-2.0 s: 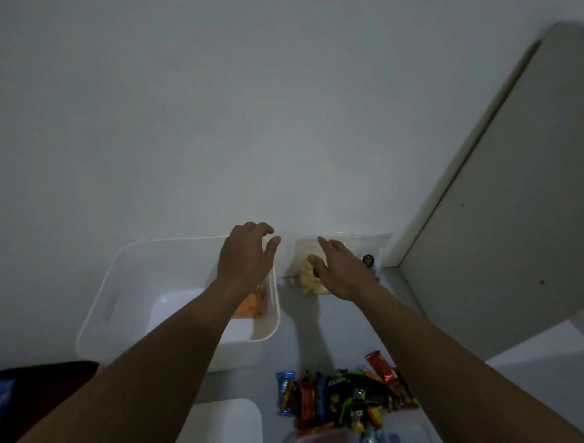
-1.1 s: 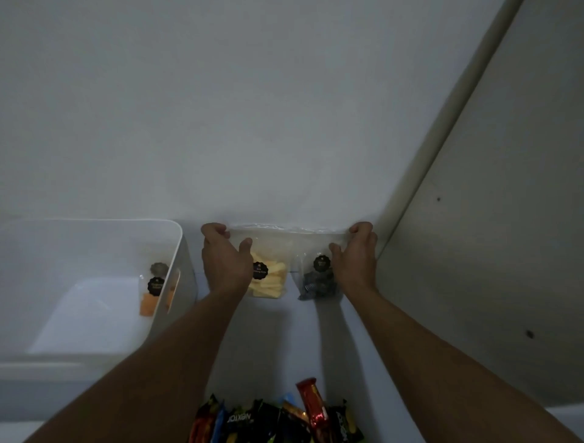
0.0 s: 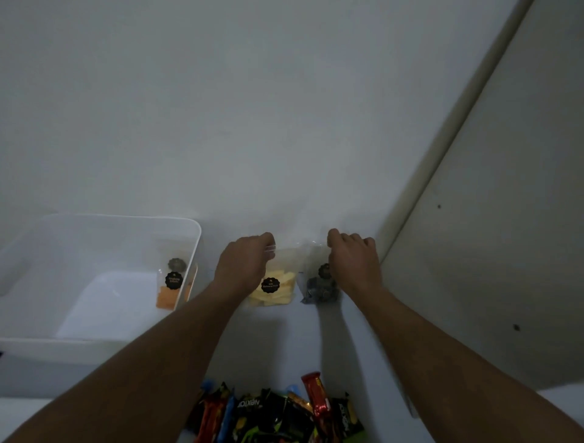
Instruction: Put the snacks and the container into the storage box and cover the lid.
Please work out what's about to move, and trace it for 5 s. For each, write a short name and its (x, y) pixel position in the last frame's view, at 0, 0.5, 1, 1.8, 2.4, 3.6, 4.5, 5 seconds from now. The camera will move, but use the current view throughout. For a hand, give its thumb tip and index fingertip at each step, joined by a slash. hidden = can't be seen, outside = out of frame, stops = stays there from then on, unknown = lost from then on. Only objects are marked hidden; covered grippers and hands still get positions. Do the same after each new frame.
clear pouch of yellow snacks: (273, 277) (262, 248) (38, 193) outside (98, 290) (149, 302) stops
clear pouch of dark snacks: (320, 274) (338, 240) (209, 191) (169, 286) (197, 291) stops
left hand: (271, 249)/(270, 248) (247, 200)/(269, 179) (22, 120)/(46, 95) outside/(3, 200) (93, 252)/(109, 236) (106, 283)/(111, 266) outside outside
right hand: (343, 260)/(335, 246) (361, 219)/(330, 187) (209, 122)/(169, 92) (137, 274)/(124, 259) (179, 253)/(194, 237) (144, 290)/(187, 260) outside outside

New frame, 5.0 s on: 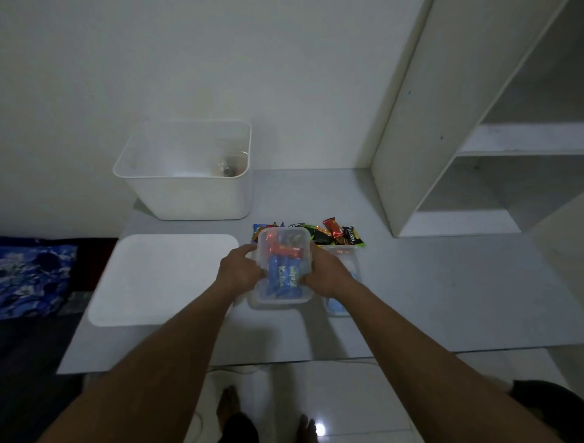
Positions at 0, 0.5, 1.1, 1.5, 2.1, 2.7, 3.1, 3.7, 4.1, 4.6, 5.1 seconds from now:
clear container with blue and red packets: (283, 265) (343, 271) (347, 271) (329, 218) (199, 116) (158, 138) (167, 158) (182, 173) stops
clear container with light blue packets: (342, 283) (342, 283) (347, 308) (329, 258) (208, 160) (167, 173) (173, 189) (185, 204) hidden hidden hidden
left hand: (270, 274)/(260, 249) (329, 281)/(323, 257) (335, 279)/(334, 239) (312, 220)/(301, 190) (169, 112)/(164, 86) (133, 136)/(135, 117) (149, 150)/(147, 134) (168, 170)/(167, 154) (175, 140)/(168, 136) (227, 163)/(223, 151) (276, 219)/(271, 209)
right hand: (300, 281)/(300, 250) (355, 278)/(356, 255) (366, 276)/(374, 245) (349, 225)/(360, 187) (219, 116)/(226, 82) (168, 139)/(182, 118) (176, 160)/(192, 140) (187, 180)/(200, 160) (177, 143)/(190, 137) (260, 164)/(271, 150) (292, 232)/(302, 207)

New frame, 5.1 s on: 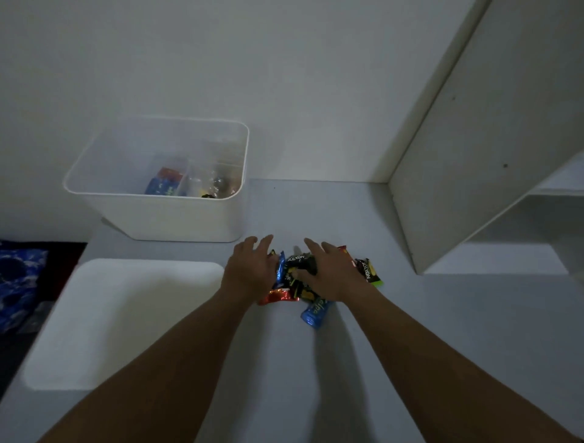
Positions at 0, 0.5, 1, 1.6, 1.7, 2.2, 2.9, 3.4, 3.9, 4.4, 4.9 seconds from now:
bunch of red and blue snack packets: (276, 267) (274, 267) (276, 259) (218, 158) (185, 130) (156, 135) (231, 191) stops
bunch of black and green snack packets: (300, 265) (297, 261) (306, 238) (268, 156) (244, 138) (200, 184) (224, 190) (224, 190) (224, 190) (224, 190) hidden
bunch of black, brown and red snack packets: hidden (297, 295) (297, 295) (297, 295) (297, 295) (297, 295) (297, 295) (297, 295) (303, 293) (302, 291) (243, 182)
bunch of red and black-green snack packets: (360, 266) (360, 266) (360, 266) (360, 266) (360, 266) (360, 266) (360, 266) (360, 266) (342, 266) (344, 255) (292, 163)
left hand: (275, 253)/(269, 237) (276, 271)/(271, 264) (278, 248)/(269, 250) (212, 144)/(204, 145) (175, 109)/(168, 116) (138, 113)/(137, 126) (206, 163)/(207, 172) (263, 239)/(257, 215) (322, 301)/(307, 278) (311, 290)/(298, 285) (251, 172)/(236, 153)
right hand: (295, 271)/(308, 237) (294, 262)/(293, 249) (308, 240)/(306, 230) (266, 147)/(268, 136) (238, 129)/(242, 118) (190, 166)/(190, 156) (227, 161)/(249, 151) (296, 209)/(311, 196) (331, 280)/(338, 254) (335, 267)/(342, 246) (285, 178)/(287, 166)

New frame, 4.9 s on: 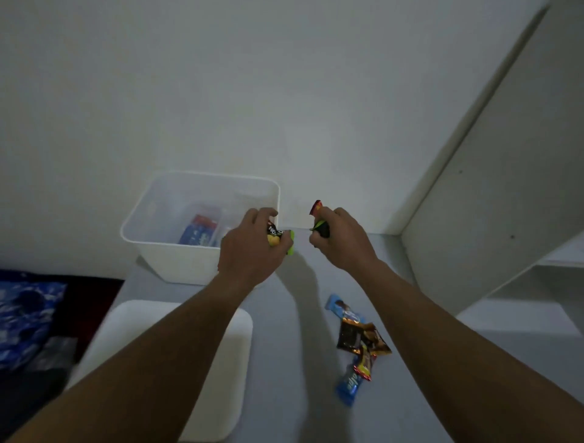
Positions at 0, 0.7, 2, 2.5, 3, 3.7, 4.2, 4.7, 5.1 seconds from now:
bunch of black, brown and red snack packets: (278, 237) (225, 193) (234, 236) (234, 236) (234, 236) (234, 236) (234, 236) (234, 236) hidden
bunch of red and black-green snack packets: (319, 220) (253, 238) stops
bunch of red-yellow and blue snack packets: (356, 376) (356, 376) (356, 376) (345, 338) (328, 323) (324, 313) (315, 275) (210, 195) (244, 217)
bunch of light blue and brown snack packets: (347, 317) hidden (339, 313) (342, 298) (350, 302) (357, 310) (350, 257) (248, 190) (231, 237)
left hand: (289, 231)/(276, 213) (227, 184)/(221, 181) (363, 366)/(342, 333) (340, 351)/(339, 326) (321, 331)/(312, 322) (326, 323)/(311, 317) (311, 295)/(301, 288) (208, 202)/(195, 200) (235, 219)/(227, 214)
right hand: (315, 235)/(317, 224) (257, 210)/(268, 204) (359, 324)/(347, 307) (351, 314)/(346, 293) (348, 318)/(349, 291) (349, 305)/(359, 305) (336, 248)/(350, 249) (227, 178)/(248, 183) (266, 223)/(271, 223)

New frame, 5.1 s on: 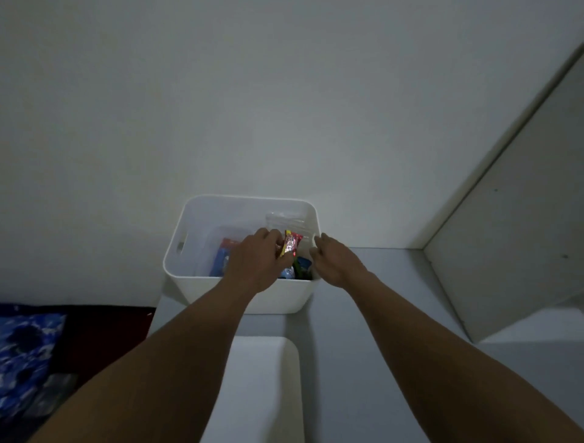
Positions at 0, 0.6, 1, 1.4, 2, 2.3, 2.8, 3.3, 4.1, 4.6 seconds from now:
bunch of red-yellow and blue snack packets: (291, 244) (293, 264) (293, 264) (293, 264) (293, 264) (293, 264) hidden hidden hidden hidden
white storage box lid: (246, 393) (246, 393) (246, 393) (216, 408) (207, 415) (204, 395) (232, 292) (256, 237) (251, 236) (250, 237)
left hand: (290, 248)/(278, 243) (281, 272)/(266, 261) (201, 364)/(188, 359) (166, 432)/(140, 399) (147, 429)/(116, 397) (128, 419)/(108, 389) (154, 298)/(124, 270) (207, 232)/(187, 228) (208, 233)/(176, 212) (240, 236)/(224, 212)
right hand: (315, 250)/(317, 249) (318, 260)/(326, 242) (300, 335)/(314, 315) (263, 413)/(298, 385) (269, 434)/(295, 408) (275, 418)/(309, 390) (314, 311)/(333, 294) (312, 237)/(324, 236) (300, 236)/(322, 220) (288, 235)/(305, 217)

